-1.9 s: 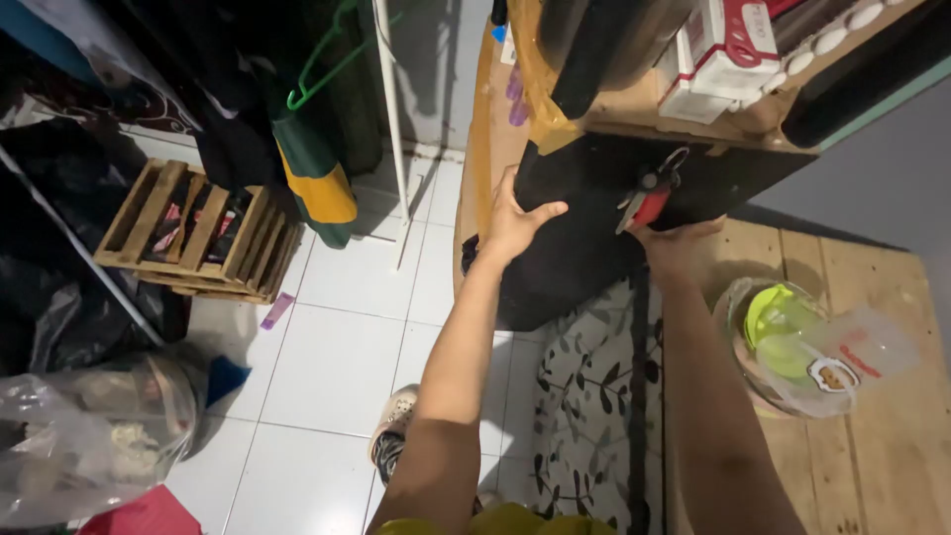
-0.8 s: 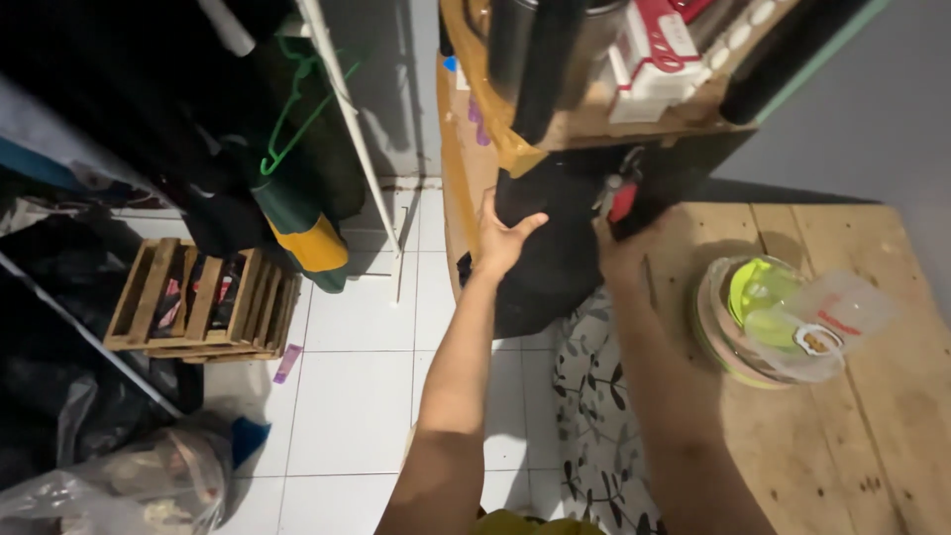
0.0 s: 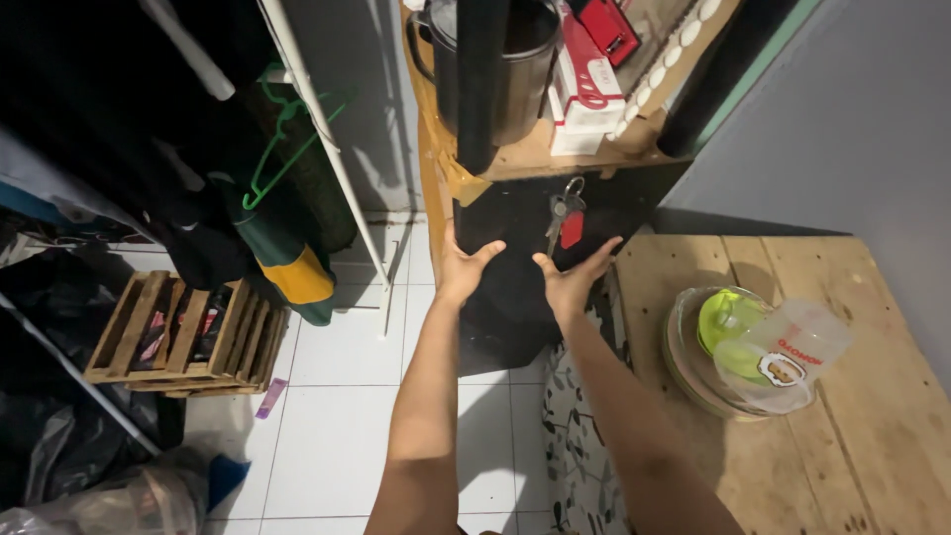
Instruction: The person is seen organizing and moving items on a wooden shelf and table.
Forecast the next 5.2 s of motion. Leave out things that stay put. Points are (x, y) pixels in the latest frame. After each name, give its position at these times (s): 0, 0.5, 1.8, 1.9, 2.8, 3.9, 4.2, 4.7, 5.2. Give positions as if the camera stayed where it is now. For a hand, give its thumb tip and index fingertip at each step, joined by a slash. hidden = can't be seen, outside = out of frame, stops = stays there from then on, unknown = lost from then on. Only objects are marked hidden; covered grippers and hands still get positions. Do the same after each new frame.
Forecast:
black and wooden shelf unit: (528, 181) (527, 179) (533, 186) (533, 194) (538, 199) (544, 207) (537, 192) (501, 183) (501, 183)
left hand: (504, 244)/(475, 219) (504, 241)/(477, 218) (478, 227)/(450, 207) (452, 210)/(450, 199) (454, 153)/(472, 152) (460, 156)/(453, 151) (469, 144)/(479, 152) (395, 161)/(432, 175) (463, 228)/(473, 208)
right hand: (535, 255)/(623, 241) (534, 253)/(620, 233) (576, 261)/(630, 230) (577, 261)/(629, 230) (643, 198)/(662, 213) (670, 187)/(616, 184) (672, 162)/(615, 157) (656, 243)/(660, 228) (642, 242)/(639, 230)

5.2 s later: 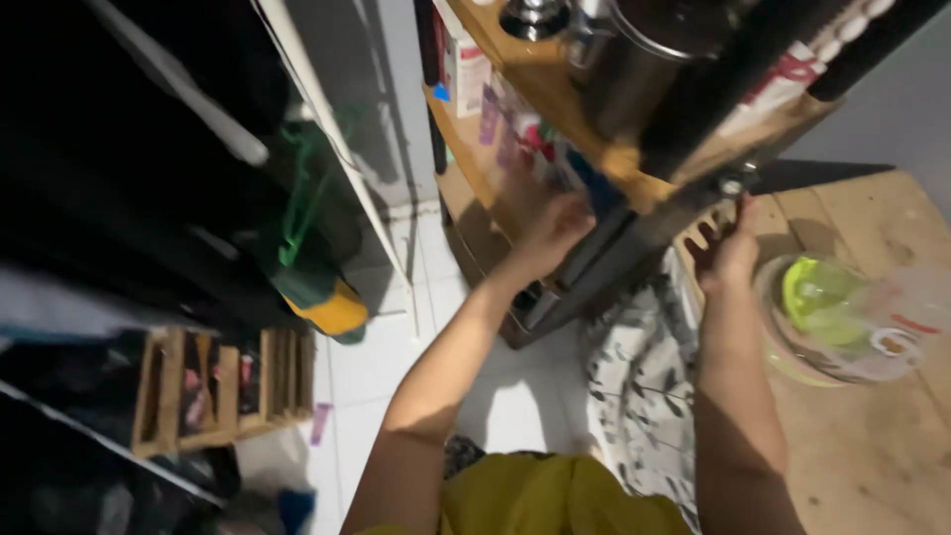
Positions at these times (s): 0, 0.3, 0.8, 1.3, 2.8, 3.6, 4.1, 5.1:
black and wooden shelf unit: (624, 171) (627, 164) (625, 160) (619, 173) (592, 133) stops
left hand: (588, 223)/(584, 199) (602, 212)/(582, 182) (639, 195)/(587, 179) (635, 196)/(577, 180) (643, 190)/(586, 168) (464, 169)/(450, 140) (358, 137)/(353, 112) outside
right hand: (760, 205)/(740, 192) (748, 169)/(721, 164) (718, 155)/(733, 147) (724, 162)/(749, 154) (726, 167)/(744, 153) (644, 185)/(669, 153) (492, 169)/(503, 137) (442, 21)/(452, 15)

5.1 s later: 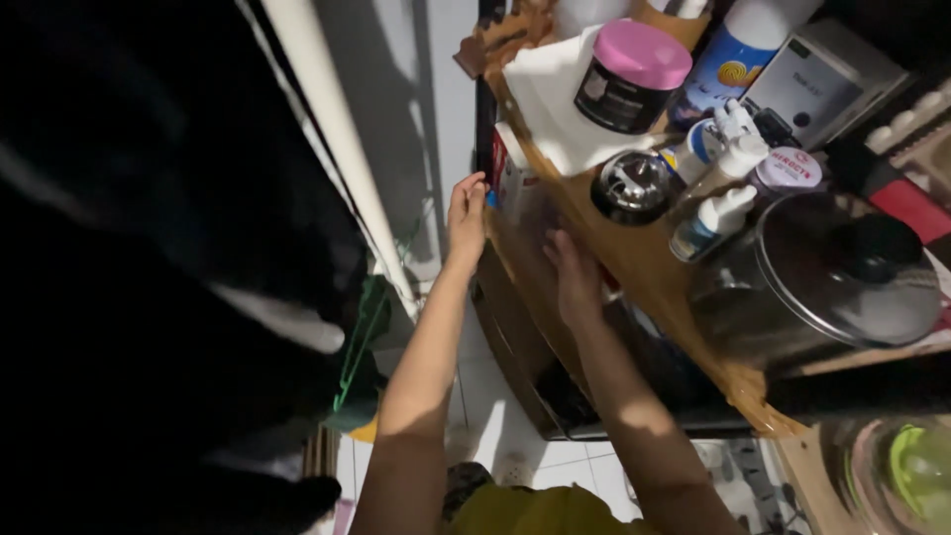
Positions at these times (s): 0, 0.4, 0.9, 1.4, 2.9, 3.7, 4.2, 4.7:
black and wooden shelf unit: (684, 282) (684, 282) (662, 288) (654, 294) (661, 289) (654, 277) (665, 240) (679, 235)
left hand: (478, 185)/(481, 174) (469, 127)/(474, 119) (485, 104)/(495, 103) (494, 107)/(508, 110) (456, 119)/(463, 131) outside outside outside
right hand: (564, 236)/(568, 216) (542, 211)/(522, 219) (503, 187)/(489, 180) (473, 218)/(496, 169) (513, 182)/(510, 147) (515, 185)/(518, 148) (525, 189)/(518, 145) (533, 193)/(523, 148)

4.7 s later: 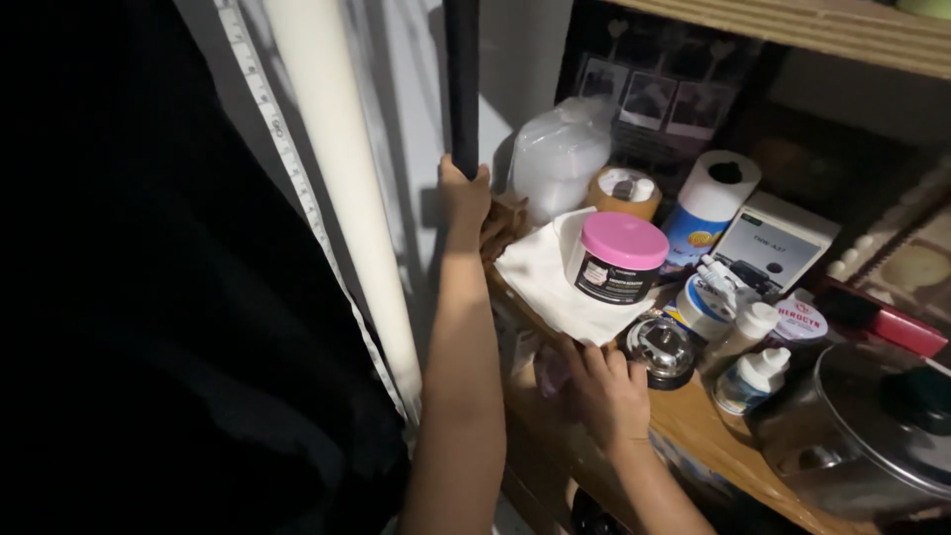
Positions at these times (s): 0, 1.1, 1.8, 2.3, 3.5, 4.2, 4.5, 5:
black and wooden shelf unit: (691, 349) (688, 367) (693, 365) (688, 356) (692, 370) (698, 364) (702, 408) (702, 408)
left hand: (484, 165)/(460, 153) (474, 165)/(452, 155) (473, 166)/(450, 155) (478, 159)/(457, 141) (480, 166)/(448, 150) (497, 183)/(444, 158) (528, 219)/(484, 182) (563, 308)/(539, 270)
right hand: (586, 373)/(568, 332) (579, 367)/(566, 330) (569, 377)/(565, 331) (572, 373)/(569, 323) (576, 359)/(572, 323) (580, 390)/(574, 337) (593, 392)/(588, 365) (631, 444)/(640, 423)

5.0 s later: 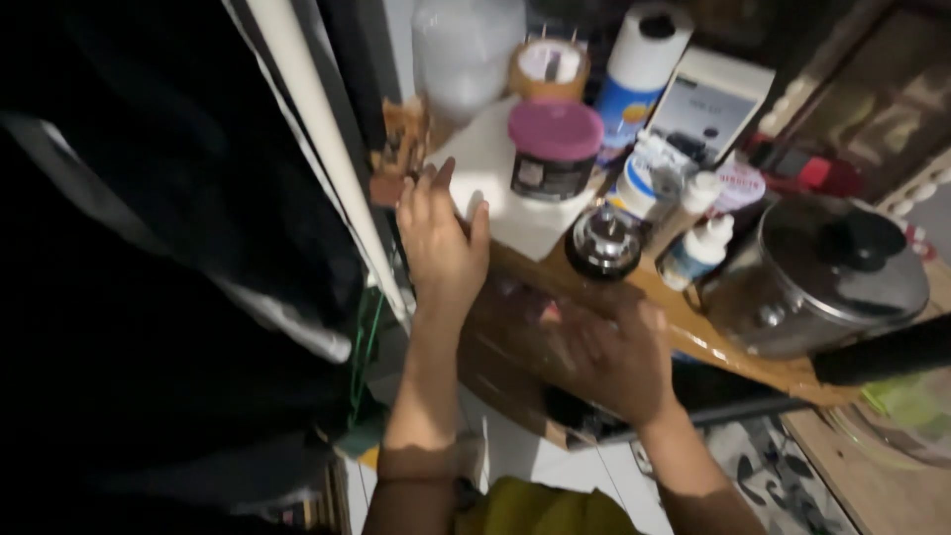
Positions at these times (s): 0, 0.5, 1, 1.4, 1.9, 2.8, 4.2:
black and wooden shelf unit: (639, 267) (639, 267) (639, 267) (639, 267) (639, 267) (664, 333) (672, 314)
left hand: (481, 203)/(447, 164) (476, 307)/(450, 265) (462, 379)/(437, 341) (542, 447)/(530, 402) (797, 530)/(794, 478) outside outside
right hand: (558, 326)/(564, 305) (632, 369)/(632, 350) (662, 400)/(665, 384) (746, 492)/(755, 470) (872, 521)/(909, 490) (770, 444)/(833, 394) (783, 463)/(858, 408)

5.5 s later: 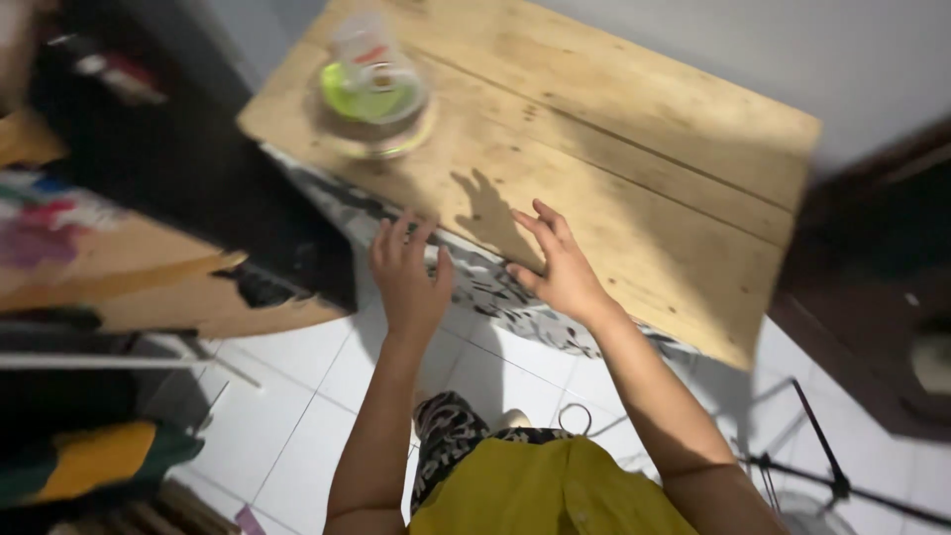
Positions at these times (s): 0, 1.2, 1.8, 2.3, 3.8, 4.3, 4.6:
left hand: (442, 250)/(433, 220) (770, 323)/(779, 294) (808, 315)/(798, 283) (800, 304)/(788, 274) (842, 254)/(806, 245) (841, 249)/(805, 233) (830, 250)/(794, 236)
right hand: (511, 272)/(515, 213) (857, 363)/(880, 329) (841, 324)/(854, 292) (837, 287)/(846, 256) (852, 216)/(819, 187) (844, 213)/(811, 184) (851, 208)/(812, 184)

